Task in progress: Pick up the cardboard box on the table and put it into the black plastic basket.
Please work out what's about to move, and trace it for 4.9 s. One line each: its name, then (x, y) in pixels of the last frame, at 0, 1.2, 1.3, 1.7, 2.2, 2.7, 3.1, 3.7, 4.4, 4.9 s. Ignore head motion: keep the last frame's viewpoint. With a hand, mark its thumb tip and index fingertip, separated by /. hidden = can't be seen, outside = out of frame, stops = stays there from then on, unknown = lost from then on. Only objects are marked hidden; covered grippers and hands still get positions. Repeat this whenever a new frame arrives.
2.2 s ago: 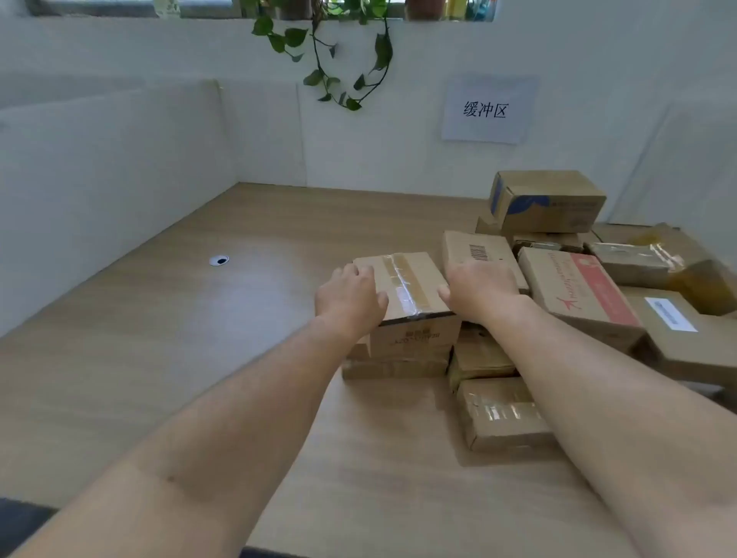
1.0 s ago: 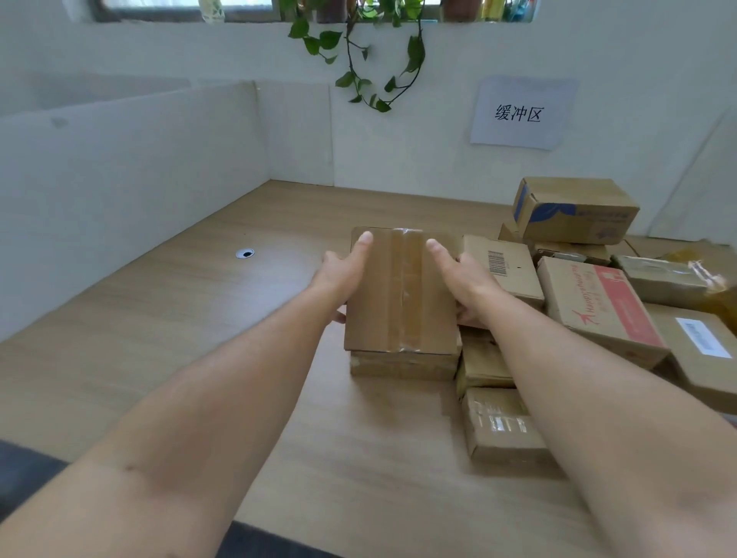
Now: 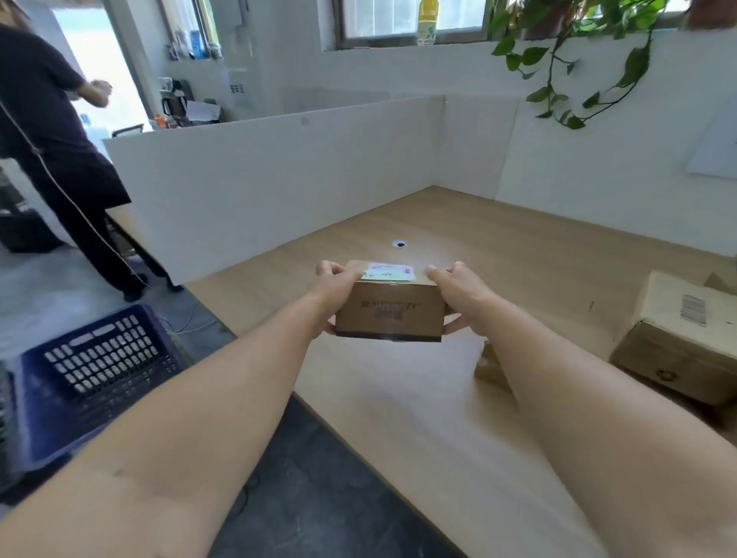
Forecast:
cardboard box with green sticky note: (390, 304) (55, 329) (27, 336) outside outside outside outside outside stops
left hand: (358, 270)/(347, 276) (5, 388)/outside outside outside outside outside outside outside outside outside
right hand: (428, 269)/(433, 281) (76, 347)/(75, 306) (52, 354)/(47, 313) outside outside outside outside outside outside outside

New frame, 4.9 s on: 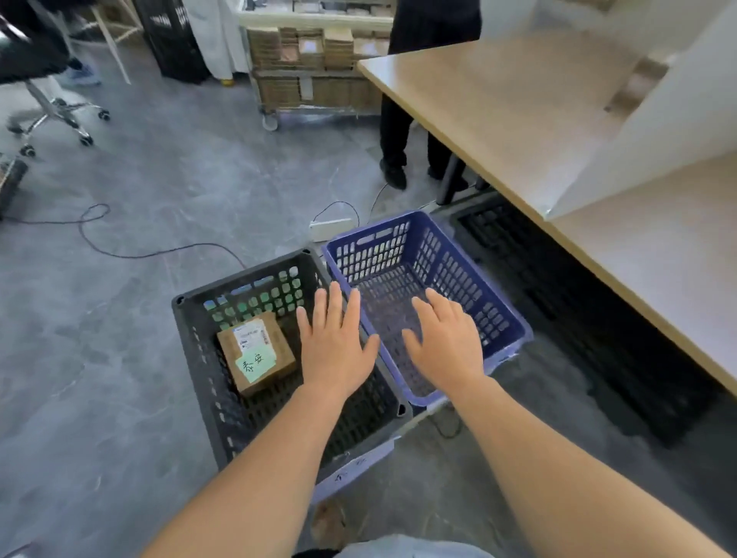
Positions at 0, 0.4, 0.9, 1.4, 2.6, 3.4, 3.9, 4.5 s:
left hand: (375, 328)/(350, 282) (559, 371)/(525, 302) outside outside outside outside outside unknown
right hand: (404, 327)/(416, 294) (570, 374)/(601, 323) outside outside outside outside outside unknown

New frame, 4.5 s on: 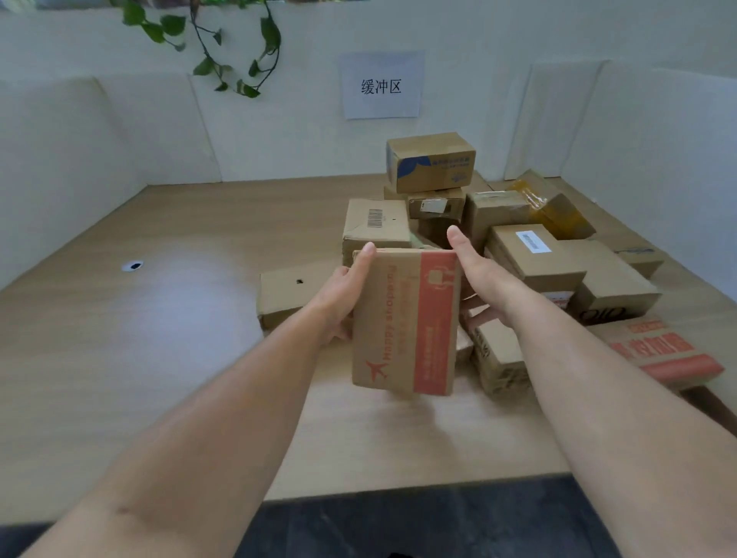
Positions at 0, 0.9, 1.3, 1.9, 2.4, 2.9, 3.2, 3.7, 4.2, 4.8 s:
cardboard box with red stripe and pink note: (405, 320) (221, 380) (209, 387) (198, 379) (69, 402) outside hidden hidden hidden hidden
left hand: (368, 241)/(381, 273) (168, 446)/(146, 386) (163, 460)/(127, 387) (164, 448)/(135, 383) (52, 485)/outside outside unknown
right hand: (452, 225)/(438, 271) (256, 413)/(270, 343) (246, 421)/(235, 346) (238, 408)/(217, 348) (152, 426)/(96, 357) outside unknown

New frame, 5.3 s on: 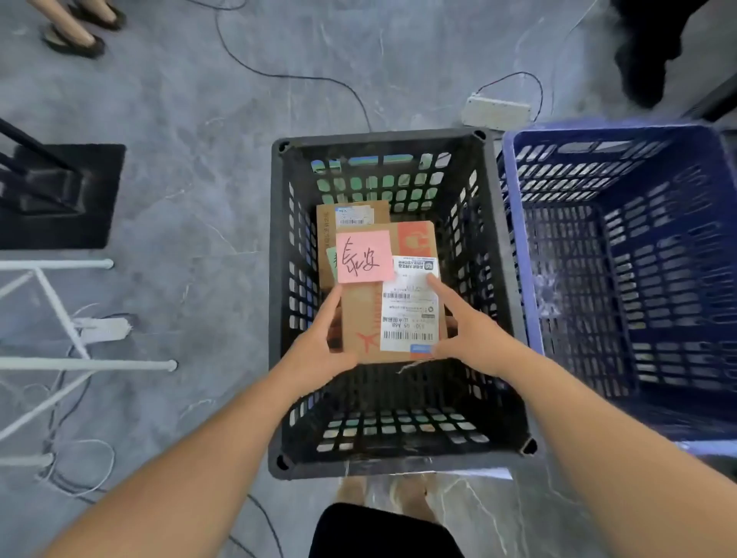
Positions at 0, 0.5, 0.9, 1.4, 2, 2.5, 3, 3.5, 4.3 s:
cardboard box with red stripe and pink note: (391, 292) (353, 230) (348, 234) (348, 234) (348, 234) (348, 234) hidden hidden hidden
left hand: (368, 354)/(345, 277) (326, 266)/(318, 226) (335, 287)/(325, 242) (486, 341)/(469, 267) outside unknown
right hand: (433, 354)/(427, 276) (386, 271)/(386, 222) (412, 282)/(420, 242) (539, 356)/(578, 304) outside unknown

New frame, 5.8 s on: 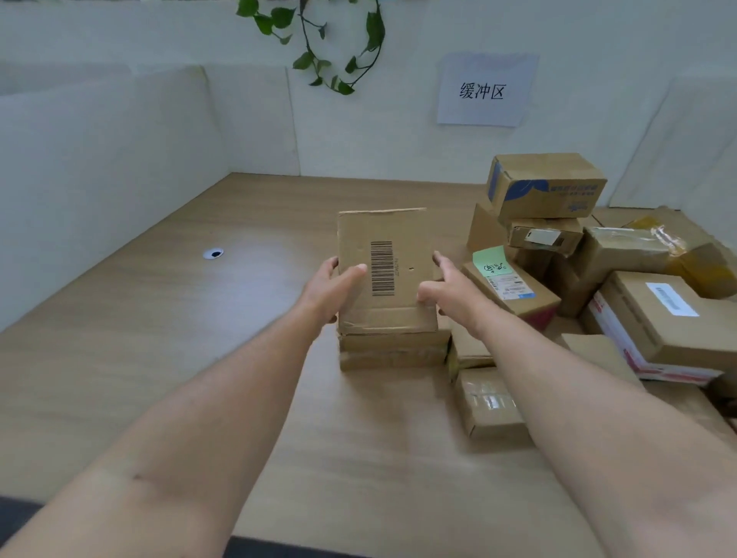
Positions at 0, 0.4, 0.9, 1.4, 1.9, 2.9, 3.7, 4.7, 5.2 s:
cardboard box with printed barcode and pink note: (386, 270) (289, 325) (220, 367) (221, 393) (238, 369) outside hidden hidden outside
left hand: (363, 265)/(349, 257) (225, 268)/(255, 309) (160, 337)/(183, 358) (170, 373)/(190, 384) (208, 427)/(181, 360) outside unknown
right hand: (416, 292)/(429, 254) (328, 260)/(328, 306) (260, 340)/(271, 334) (250, 359)/(256, 359) (286, 387)/(269, 334) (105, 473)/(37, 403) unknown

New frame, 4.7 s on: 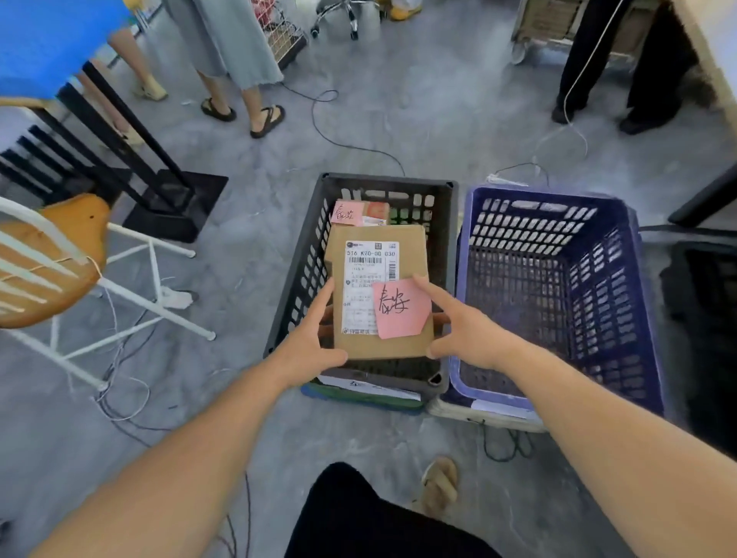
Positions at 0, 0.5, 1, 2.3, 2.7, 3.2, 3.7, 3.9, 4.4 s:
cardboard box with printed barcode and pink note: (381, 292) (356, 305) (355, 309) (348, 303) (348, 303) (348, 303) hidden hidden hidden
left hand: (347, 356)/(337, 272) (329, 351)/(334, 290) (330, 339)/(334, 297) (381, 297)/(380, 269) (506, 327)/(511, 271) outside unknown
right hand: (427, 353)/(411, 276) (384, 354)/(385, 304) (374, 340)/(381, 311) (423, 328)/(432, 319) (566, 372)/(590, 362) outside unknown

